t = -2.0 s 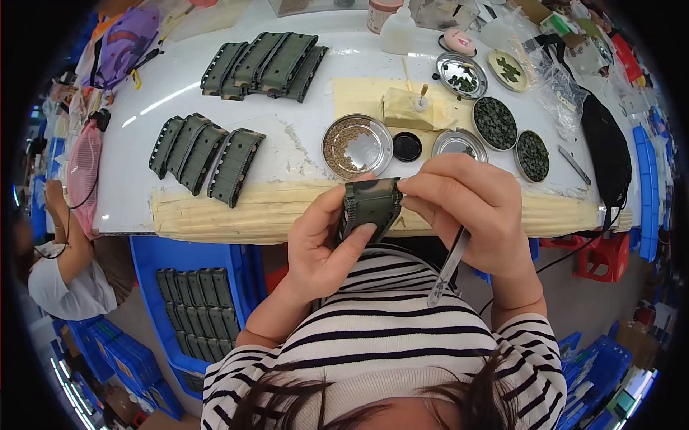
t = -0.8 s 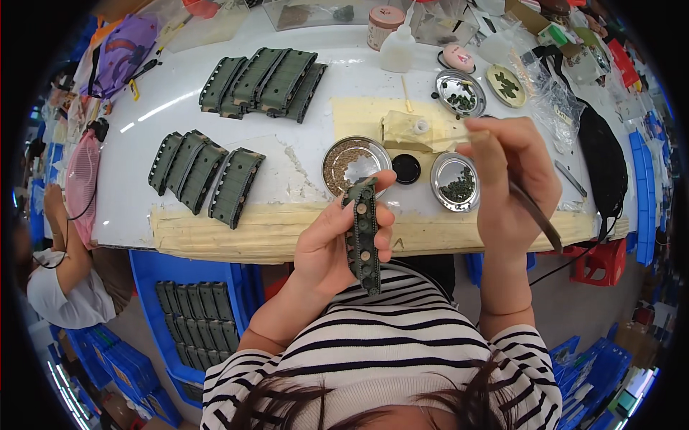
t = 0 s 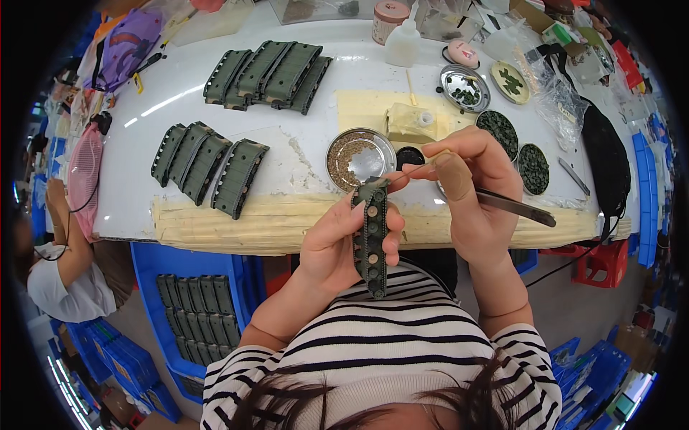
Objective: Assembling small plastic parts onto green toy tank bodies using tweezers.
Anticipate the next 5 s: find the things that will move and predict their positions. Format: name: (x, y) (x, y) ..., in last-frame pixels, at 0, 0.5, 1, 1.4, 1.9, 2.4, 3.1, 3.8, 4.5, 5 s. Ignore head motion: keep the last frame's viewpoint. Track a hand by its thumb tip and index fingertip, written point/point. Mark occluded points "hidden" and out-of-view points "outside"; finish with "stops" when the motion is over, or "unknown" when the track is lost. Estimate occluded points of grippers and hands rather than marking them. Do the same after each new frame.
green toy tank body: (371, 236) (362, 217) (363, 211) (378, 212) (379, 212) (340, 205) (286, 208) (259, 181) stops
green toy tank body: (292, 72) (292, 72) (292, 72) (292, 72) (292, 72) (292, 72) (292, 72) (292, 72) (356, 212) (350, 201)
metal tweezers: (500, 202) (505, 154) (513, 213) (482, 217) (488, 216) (451, 142) (514, 197) (515, 202) (419, 264) (424, 274)
thin glue applicator stick: (420, 167) (456, 111) (445, 158) (414, 178) (415, 178) (428, 112) stops
left hand: (352, 201)/(398, 174) (368, 212)/(367, 163) (364, 217)/(375, 165) (371, 224)/(387, 175) (368, 225)/(387, 177) (347, 210)/(347, 176) (306, 230)/(280, 166) (300, 91)/(276, 81) (334, 240)/(319, 231) (325, 196)/(352, 160)
right hand: (442, 162)/(430, 152) (469, 115)/(472, 107) (457, 151)/(454, 139) (421, 171)/(415, 162) (426, 171)/(419, 160) (435, 110)/(441, 105) (483, 152)/(485, 136) (484, 163)/(485, 154) (383, 250)/(378, 173) (375, 262)/(397, 182)

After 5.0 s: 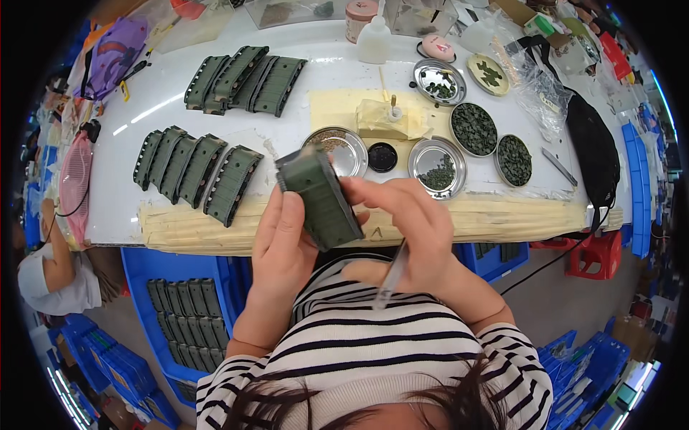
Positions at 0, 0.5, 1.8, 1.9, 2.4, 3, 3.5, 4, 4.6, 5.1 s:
green toy tank body: (320, 200) (342, 209) (323, 197) (324, 195) (326, 193) (335, 203) (336, 203) (335, 203) (295, 188) (298, 187)
metal tweezers: (393, 271) (429, 257) (486, 175) (492, 178) (462, 208) (439, 244) (438, 240) (439, 235) (443, 166) (439, 170)
left hand: (291, 195)/(321, 159) (234, 241)/(330, 175) (352, 193)/(343, 166) (359, 191)/(348, 166) (370, 190)/(352, 167) (349, 183)/(353, 173) (350, 182)/(355, 172) (350, 183)/(354, 173) (287, 182)/(293, 153) (293, 184)/(292, 156)
right hand: (344, 259)/(361, 178) (361, 259)/(392, 189) (456, 167)/(456, 164) (460, 166)/(455, 165) (425, 204)/(404, 192) (411, 272)/(387, 212) (392, 262)/(383, 211) (392, 239)/(384, 208) (410, 156)/(403, 154) (402, 160)/(401, 156)

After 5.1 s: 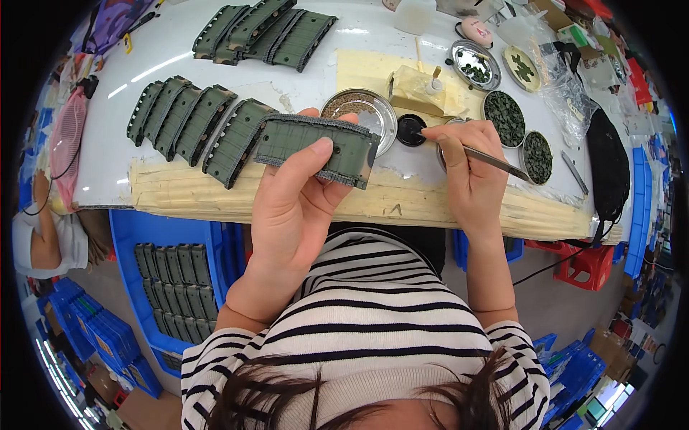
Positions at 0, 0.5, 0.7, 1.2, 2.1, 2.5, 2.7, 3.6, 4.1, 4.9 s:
green toy tank body: (317, 149) (330, 154) (329, 155) (331, 157) (338, 159) (336, 160) (332, 161) (342, 166) stops
metal tweezers: (472, 154) (489, 194) (483, 188) (480, 189) (475, 202) (472, 204) (473, 204) (469, 214) (473, 216) (466, 225)
left hand: (317, 144)/(316, 114) (326, 147)/(327, 117) (327, 150)/(330, 118) (328, 152)/(335, 122) (333, 153)/(343, 122) (333, 154)/(339, 122) (335, 155)/(334, 121) (335, 157)/(348, 128) (331, 152)/(349, 121) (330, 156)/(346, 122)
right hand: (436, 137)/(433, 133) (457, 178)/(436, 162) (473, 179)/(422, 163) (439, 178)/(421, 161) (451, 185)/(422, 167) (448, 188)/(421, 170) (444, 188)/(420, 172) (443, 200)/(420, 183) (463, 227)/(423, 181) (448, 225)/(419, 186)

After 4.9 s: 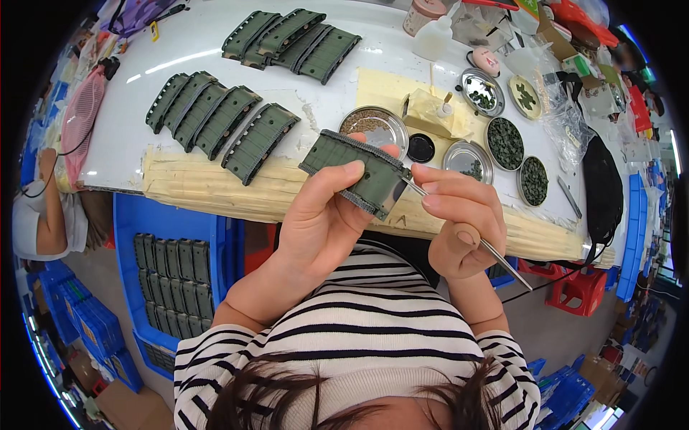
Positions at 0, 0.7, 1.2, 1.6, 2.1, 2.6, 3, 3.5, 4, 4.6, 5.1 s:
green toy tank body: (355, 172) (354, 174) (357, 175) (356, 175) (357, 176) (355, 172) (354, 174) (353, 176) (343, 132) (337, 107) (348, 155)
metal tweezers: (467, 231) (468, 235) (469, 242) (470, 240) (474, 234) (470, 241) (471, 242) (464, 246) (516, 241) (494, 262) (469, 254)
left hand: (350, 163)/(365, 135) (349, 168)/(361, 140) (348, 169)/(370, 138) (348, 169)/(370, 138) (351, 166)/(368, 138) (349, 168)/(360, 130) (346, 172)/(358, 133) (346, 172)/(357, 134) (284, 114)/(337, 88) (266, 96)/(360, 103) (295, 131)/(340, 117)
right hand: (452, 230)/(428, 196) (445, 236)/(427, 206) (447, 269)/(429, 211) (435, 242)/(428, 210) (429, 238)/(425, 208) (444, 266)/(429, 209) (459, 254)/(431, 209) (432, 240)/(424, 210) (515, 259)/(488, 210) (444, 300)/(450, 220) (405, 238)/(425, 210)

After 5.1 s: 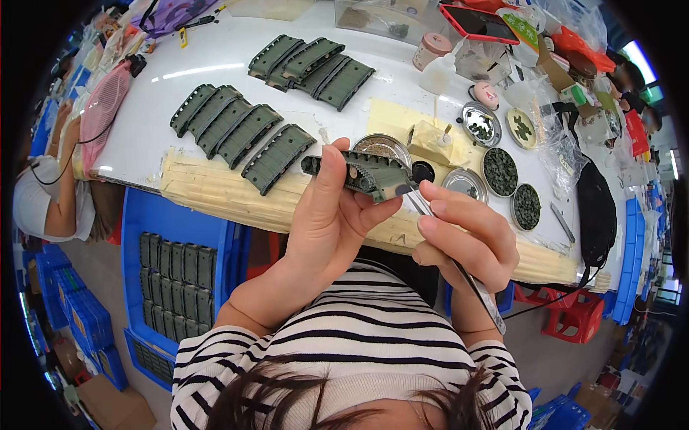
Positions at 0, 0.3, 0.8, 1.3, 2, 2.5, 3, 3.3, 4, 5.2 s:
green toy tank body: (358, 174) (358, 176) (359, 180) (304, 154) (307, 161) (375, 198) (374, 190) (375, 190) (371, 188) (344, 169)
metal tweezers: (459, 261) (457, 260) (452, 263) (483, 212) (421, 177) (445, 185) (454, 220) (434, 249) (432, 245) (478, 200)
left hand: (315, 149)/(353, 141) (320, 149)/(356, 141) (321, 158)/(351, 143) (281, 148)/(293, 114) (311, 166)/(302, 125) (361, 178)/(385, 200) (359, 173)/(378, 191) (359, 178)/(382, 189) (360, 181)/(383, 188) (354, 189)/(347, 138)
right hand: (404, 248)/(421, 222) (406, 241)/(420, 216) (406, 236)/(419, 214) (449, 191)/(436, 179) (390, 175)/(391, 171) (430, 175)/(407, 177) (421, 209)/(416, 188) (391, 246)/(396, 207) (392, 245)/(392, 206) (454, 183)/(446, 180)

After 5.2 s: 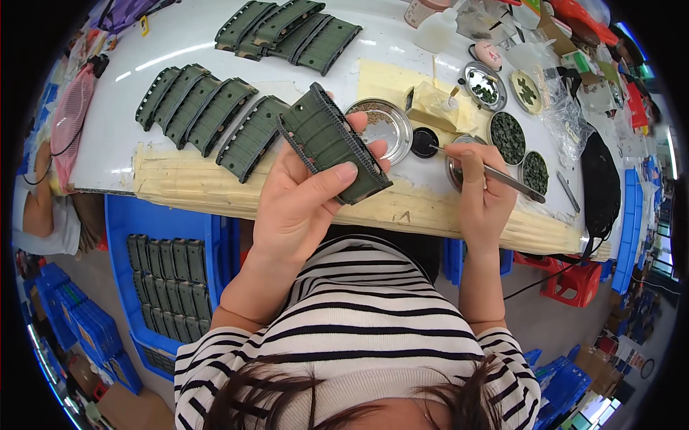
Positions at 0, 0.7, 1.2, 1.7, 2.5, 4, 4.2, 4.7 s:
green toy tank body: (334, 144) (321, 151) (341, 151) (341, 151) (345, 149) (353, 88) (359, 114) (368, 154)
metal tweezers: (489, 172) (494, 186) (464, 226) (462, 223) (459, 239) (487, 256) (506, 258) (500, 247)
left hand: (348, 168)/(334, 106) (329, 147)/(327, 116) (339, 137)/(350, 116) (340, 138)/(348, 117) (343, 138)/(352, 113) (294, 79)/(371, 90) (288, 100)/(365, 92) (331, 143)/(338, 80)
right hand: (461, 152)/(451, 149) (466, 165)/(454, 161) (419, 212)/(408, 197) (413, 207)/(406, 194) (410, 240)/(413, 205) (472, 264)/(444, 220) (489, 259)/(469, 210) (472, 237)/(460, 205)

